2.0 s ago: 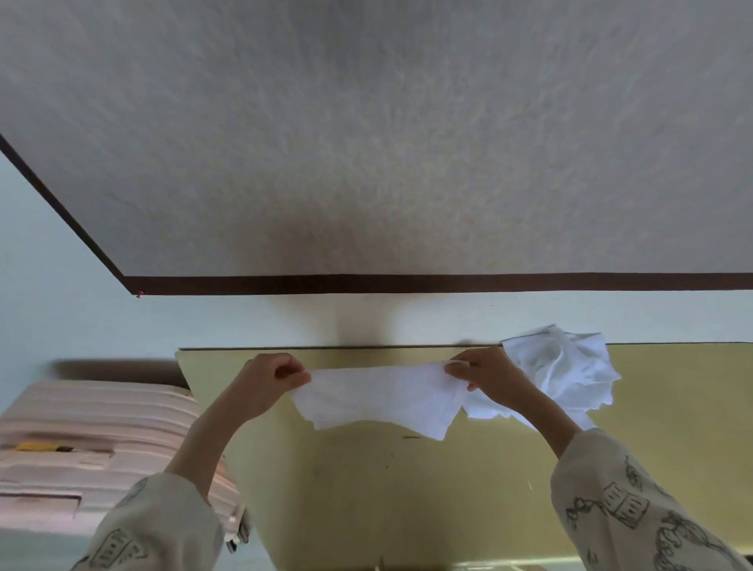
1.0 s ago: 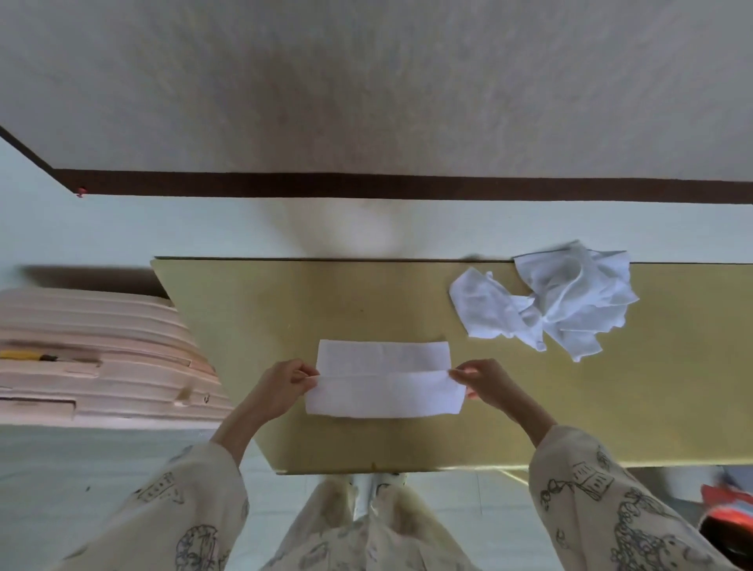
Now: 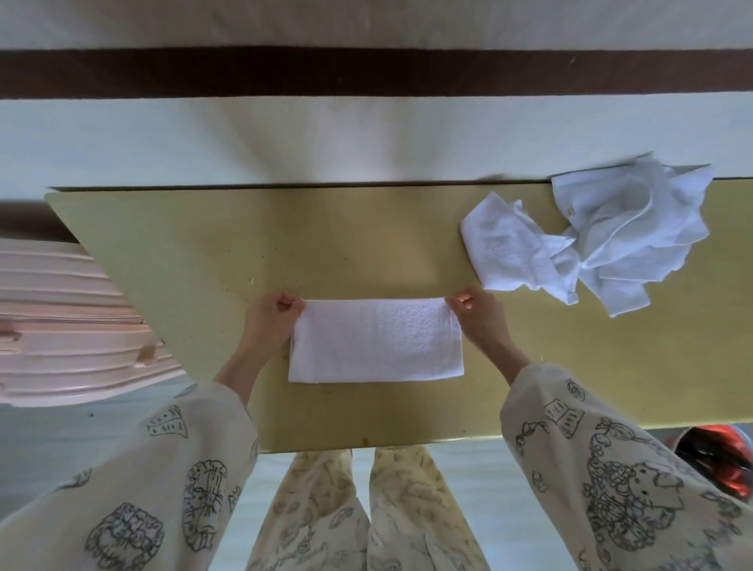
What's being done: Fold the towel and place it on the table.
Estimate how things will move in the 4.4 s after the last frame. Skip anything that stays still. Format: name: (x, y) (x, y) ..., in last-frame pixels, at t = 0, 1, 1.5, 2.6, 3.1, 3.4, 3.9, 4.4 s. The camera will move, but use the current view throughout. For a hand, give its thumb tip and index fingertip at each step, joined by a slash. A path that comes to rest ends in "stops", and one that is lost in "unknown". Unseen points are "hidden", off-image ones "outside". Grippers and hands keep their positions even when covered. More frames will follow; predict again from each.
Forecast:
small white towel: (376, 340) (378, 341) (376, 338) (364, 338) (386, 342) (424, 336) (415, 323) (426, 338)
left hand: (299, 300)/(299, 302) (314, 330)/(321, 313) (356, 337)/(352, 302) (307, 336)/(301, 348) (342, 320)/(336, 337) (413, 328)/(414, 346) (442, 330)/(439, 331) (404, 331)/(416, 317)
right hand: (451, 296)/(452, 301) (449, 310)/(448, 295) (401, 337)/(415, 303) (359, 338)/(369, 301) (399, 328)/(395, 303) (463, 348)/(452, 340) (463, 345)/(451, 344) (459, 336)/(452, 336)

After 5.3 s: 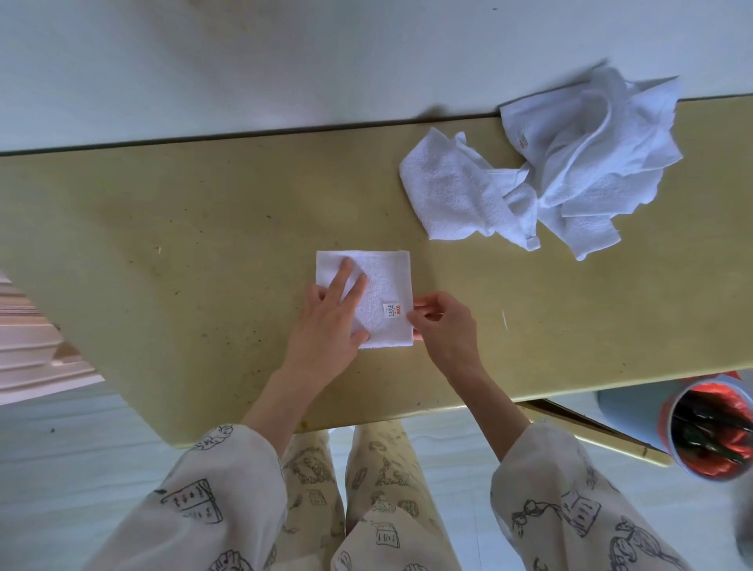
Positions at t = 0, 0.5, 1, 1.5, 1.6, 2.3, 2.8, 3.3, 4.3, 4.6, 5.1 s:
small white towel: (369, 299) (366, 298) (361, 298) (359, 296) (359, 296) (357, 309) (356, 308) (356, 308) (362, 317) (367, 322) (301, 346)
left hand: (366, 325)/(365, 269) (363, 326)/(361, 275) (327, 338)/(333, 290) (335, 337)/(328, 279) (329, 300)/(309, 252) (330, 278)/(330, 265) (323, 276)/(321, 269) (319, 269)/(312, 262) (320, 312)/(308, 297) (356, 289)/(332, 279) (300, 364)/(296, 358)
right hand: (413, 314)/(411, 306) (386, 300)/(390, 269) (381, 302)/(392, 263) (378, 302)/(393, 263) (376, 301)/(391, 262) (380, 304)/(384, 266) (381, 306)/(383, 266) (380, 303)/(383, 266) (397, 306)/(410, 292) (387, 299)/(402, 280) (301, 365)/(295, 325)

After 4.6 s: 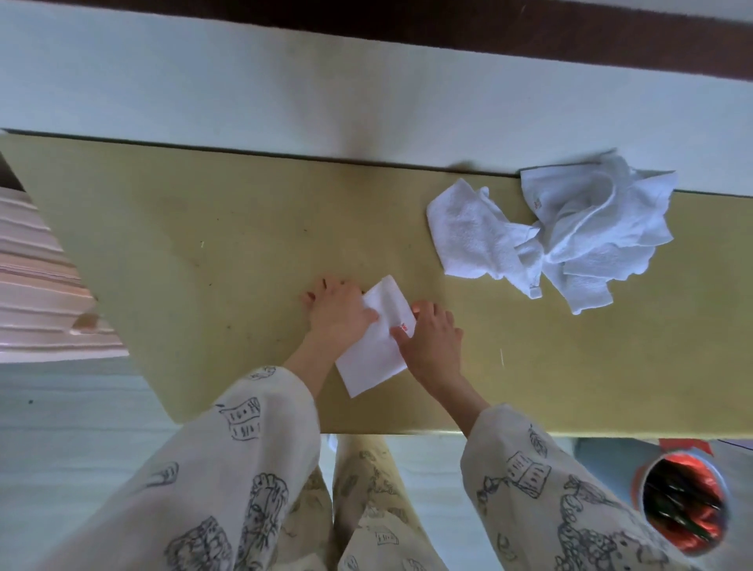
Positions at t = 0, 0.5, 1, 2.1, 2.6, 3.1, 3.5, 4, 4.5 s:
small white towel: (376, 339) (320, 352) hidden hidden hidden hidden hidden hidden hidden
left hand: (371, 307)/(350, 296) (323, 365)/(319, 359) unknown
right hand: (399, 321)/(414, 307) (318, 368)/(317, 330) unknown

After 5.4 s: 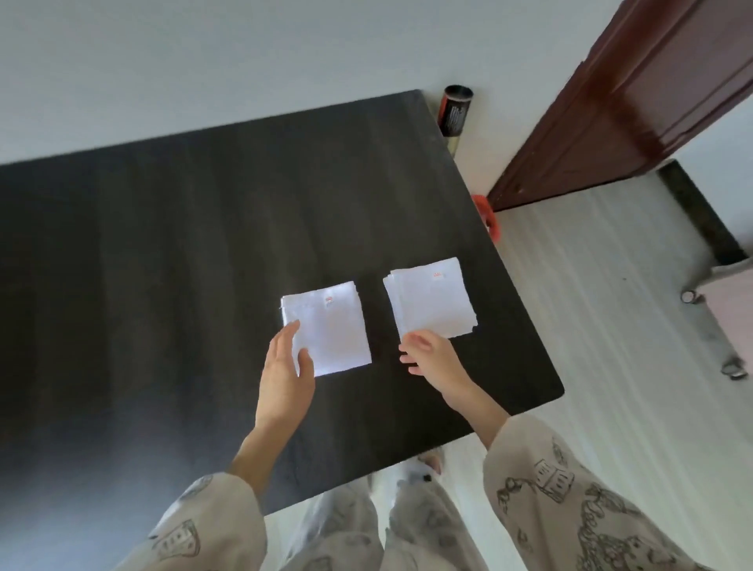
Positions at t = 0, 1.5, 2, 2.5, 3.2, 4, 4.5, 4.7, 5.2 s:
left hand: (306, 345)/(295, 318) outside outside outside outside outside outside outside outside
right hand: (401, 335)/(402, 335) outside outside outside outside outside outside outside outside

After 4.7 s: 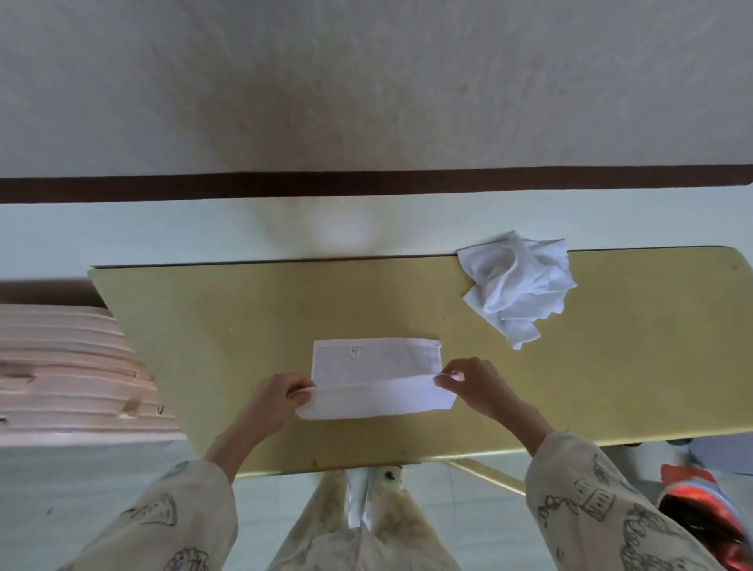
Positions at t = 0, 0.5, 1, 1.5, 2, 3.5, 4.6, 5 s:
left hand: (306, 392)/(314, 390) (315, 346)/(313, 347) (317, 339)/(315, 344) (318, 342)/(312, 344) (333, 344)/(336, 337) (356, 371)/(362, 349) (321, 369)/(312, 376) (322, 372)/(317, 371)
right hand: (436, 377)/(441, 382) (431, 341)/(436, 347) (433, 339)/(433, 345) (435, 339)/(438, 341) (415, 347)/(411, 338) (381, 367)/(384, 345) (375, 377)/(376, 348) (366, 374)/(369, 346)

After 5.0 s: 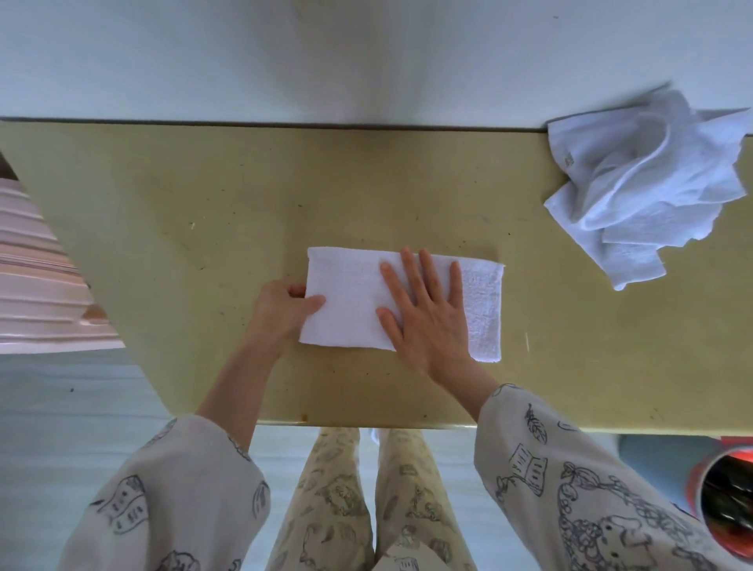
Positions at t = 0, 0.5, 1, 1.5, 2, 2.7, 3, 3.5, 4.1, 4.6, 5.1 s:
small white towel: (394, 301) (442, 304) (449, 294) (458, 307) (453, 306) (449, 305) (451, 305) (450, 304) (447, 302) (448, 318) (439, 335)
left hand: (321, 298)/(315, 294) (412, 283)/(408, 264) (481, 311)/(479, 284) (428, 306)/(443, 278) (426, 339)/(441, 298) (424, 337)/(434, 299) (412, 321)/(434, 296) (445, 321)/(434, 275) (441, 314)/(431, 264) (404, 297)/(412, 272) (434, 282)/(435, 274)
right hand: (383, 305)/(391, 265) (499, 309)/(479, 298) (506, 324)/(488, 313) (495, 310)/(489, 307) (500, 304)/(508, 290) (462, 309)/(472, 272) (461, 310)/(472, 273) (461, 310)/(472, 270) (456, 310)/(471, 274) (486, 291)/(499, 283) (474, 299)/(484, 294)

